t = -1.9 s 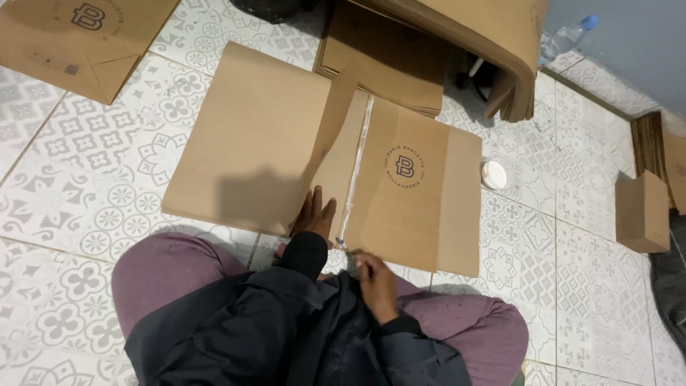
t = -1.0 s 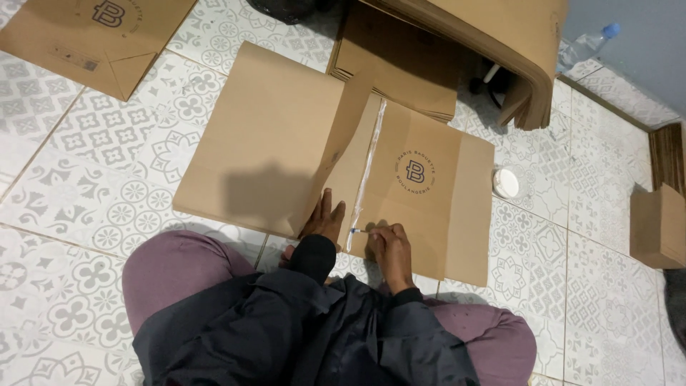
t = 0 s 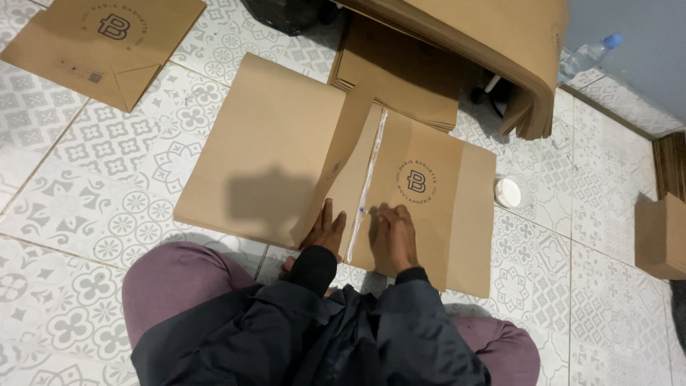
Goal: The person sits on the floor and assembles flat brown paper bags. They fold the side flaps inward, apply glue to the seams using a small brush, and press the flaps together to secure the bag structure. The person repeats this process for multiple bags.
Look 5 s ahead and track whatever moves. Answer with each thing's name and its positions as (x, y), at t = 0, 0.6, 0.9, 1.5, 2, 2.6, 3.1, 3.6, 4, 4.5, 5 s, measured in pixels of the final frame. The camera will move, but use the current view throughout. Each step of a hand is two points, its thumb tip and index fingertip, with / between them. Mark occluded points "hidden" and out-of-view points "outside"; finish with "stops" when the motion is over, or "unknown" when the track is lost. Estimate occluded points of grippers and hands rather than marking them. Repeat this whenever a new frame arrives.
brown paper bag with logo: (388, 188) (388, 188) (390, 185) (387, 179) (393, 192) (401, 191) (396, 193) (394, 192) stops
small thin glue brush: (371, 211) (375, 199) (384, 164) (388, 141) (434, 186) (519, 208) stops
left hand: (337, 257)/(342, 212) (337, 256)/(340, 215) (339, 255)/(341, 214) (341, 251)/(342, 213) (361, 254)/(358, 221) (329, 197)/(319, 188) (343, 212)/(330, 194) (345, 231)/(334, 203) (353, 239)/(346, 207) stops
right hand: (385, 211)/(384, 215) (389, 197)/(391, 200) (396, 168)/(393, 166) (401, 146)/(396, 145) (444, 196)/(443, 187) (517, 207)/(522, 206) (434, 235)/(436, 222) (375, 242)/(376, 224) (373, 240)/(376, 222) (365, 236)/(372, 215) (365, 238)/(366, 220)

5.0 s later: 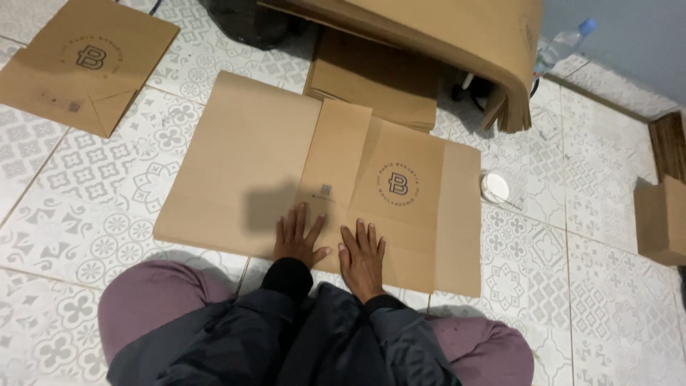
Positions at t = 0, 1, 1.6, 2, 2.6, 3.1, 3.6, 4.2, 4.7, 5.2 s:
brown paper bag with logo: (370, 193) (374, 181) (377, 174) (379, 180) (382, 175) (385, 173) (378, 175) (374, 188) (372, 194) (374, 198)
left hand: (332, 249)/(323, 217) (334, 159)/(332, 134) (337, 153)/(331, 135) (341, 131)/(336, 111) (342, 128)/(337, 111) (342, 129)/(337, 112) (341, 134)/(336, 111) (327, 220)/(310, 195) (328, 224)/(309, 194) (333, 248)/(322, 218)
right hand: (340, 246)/(342, 228) (338, 213)/(345, 189) (347, 149)/(354, 132) (345, 149)/(354, 132) (352, 130)/(358, 115) (350, 126)/(359, 112) (340, 179)/(350, 157) (339, 179)/(349, 160) (326, 261)/(335, 236) (330, 267)/(338, 241)

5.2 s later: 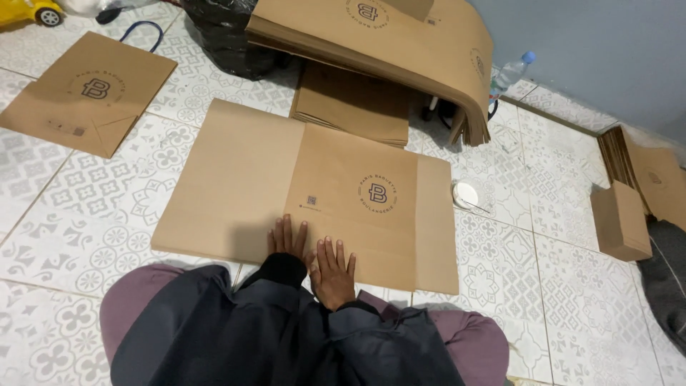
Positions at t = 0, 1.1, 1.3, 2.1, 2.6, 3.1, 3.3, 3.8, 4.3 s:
brown paper bag with logo: (352, 202) (348, 198) (351, 198) (356, 208) (358, 208) (356, 175) (354, 148) (355, 113) (352, 109)
left hand: (316, 250)/(305, 221) (321, 266)/(301, 223) (321, 266)/(302, 222) (290, 252)/(273, 230) (286, 253)/(279, 241) (282, 224)/(276, 206) (288, 195)/(280, 175) (294, 104)/(278, 108) (312, 91)/(296, 94)
right hand: (314, 265)/(320, 242) (324, 212)/(329, 197) (324, 220)/(331, 200) (412, 277)/(413, 271) (424, 274)/(424, 263) (420, 241)/(424, 234) (414, 207)/(418, 200) (400, 144)/(410, 138) (395, 134)/(409, 125)

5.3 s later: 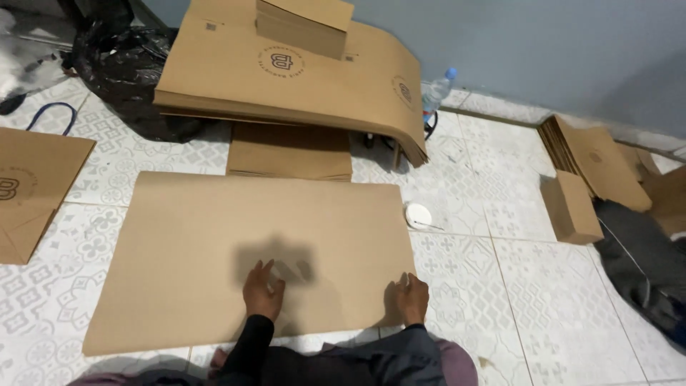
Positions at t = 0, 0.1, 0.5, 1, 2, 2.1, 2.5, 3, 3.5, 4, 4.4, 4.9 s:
brown paper bag sheet with logo: (263, 257) (261, 255) (256, 251) (258, 251) (266, 254) (262, 255) (256, 255) (248, 255) stops
left hand: (280, 280)/(272, 260) (292, 292)/(283, 270) (324, 322)/(317, 293) (326, 320)/(318, 293) (265, 253)/(250, 238) (258, 255)/(241, 238) (249, 259)/(233, 237) (241, 256)/(227, 235) (235, 258)/(221, 235) (234, 258)/(220, 236) (238, 257)/(225, 235) (239, 256)/(226, 234)
right hand: (400, 279)/(406, 274) (412, 292)/(418, 286) (418, 299)/(419, 295) (405, 291)/(406, 290) (317, 250)/(330, 226) (309, 251)/(323, 228) (295, 254)/(308, 229) (299, 247)/(307, 225) stops

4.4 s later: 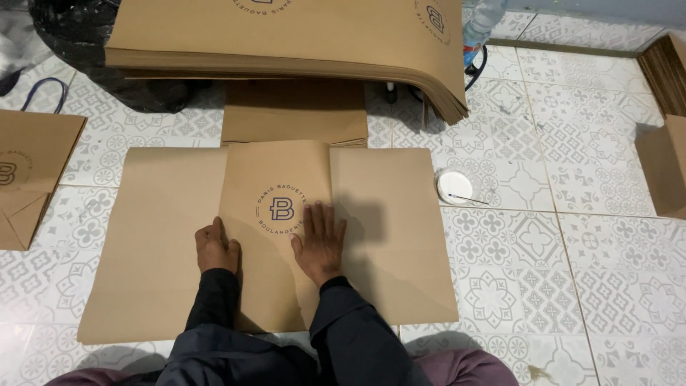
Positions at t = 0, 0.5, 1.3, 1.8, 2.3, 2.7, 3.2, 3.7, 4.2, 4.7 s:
brown paper bag sheet with logo: (257, 236) (257, 234) (258, 237) (303, 246) (306, 244) (302, 239) (306, 236) (302, 237) (308, 235) (310, 237)
left hand: (231, 244)/(216, 219) (233, 243)/(217, 219) (240, 238)/(236, 218) (290, 257)/(284, 240) (300, 240)/(291, 216) (304, 208)/(288, 176) (304, 207)/(288, 175) (305, 208)/(291, 176) stops
right hand: (292, 236)/(307, 208) (292, 236)/(307, 209) (316, 231)/(325, 207) (368, 242)/(377, 226) (305, 202)/(307, 179) (302, 203)/(305, 181) (304, 183)/(307, 162) (309, 177)/(315, 148) (334, 187)/(353, 169) (339, 180)/(358, 165)

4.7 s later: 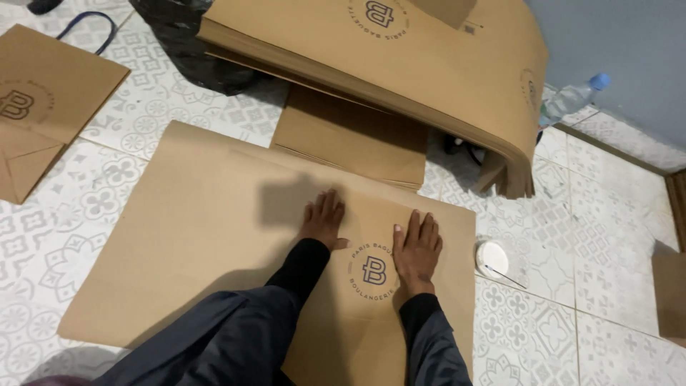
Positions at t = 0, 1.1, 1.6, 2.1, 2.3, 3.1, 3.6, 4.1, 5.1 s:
brown paper bag sheet with logo: (345, 273) (342, 279) (342, 290) (341, 300) (339, 299) (335, 287) (334, 288) (333, 284) (329, 297)
left hand: (349, 242)/(342, 205) (343, 246)/(339, 211) (347, 288)/(333, 252) (343, 291)/(334, 253) (334, 315)/(330, 274) (339, 331)/(325, 292) (337, 333)/(326, 294) (337, 335)/(325, 294) (255, 323)/(241, 285)
right hand: (398, 227)/(416, 214) (405, 271)/(420, 252) (404, 283)/(414, 257) (402, 371)/(407, 340) (399, 373)/(404, 337) outside/(395, 351) outside (406, 381)/outside (271, 352)/(282, 316)

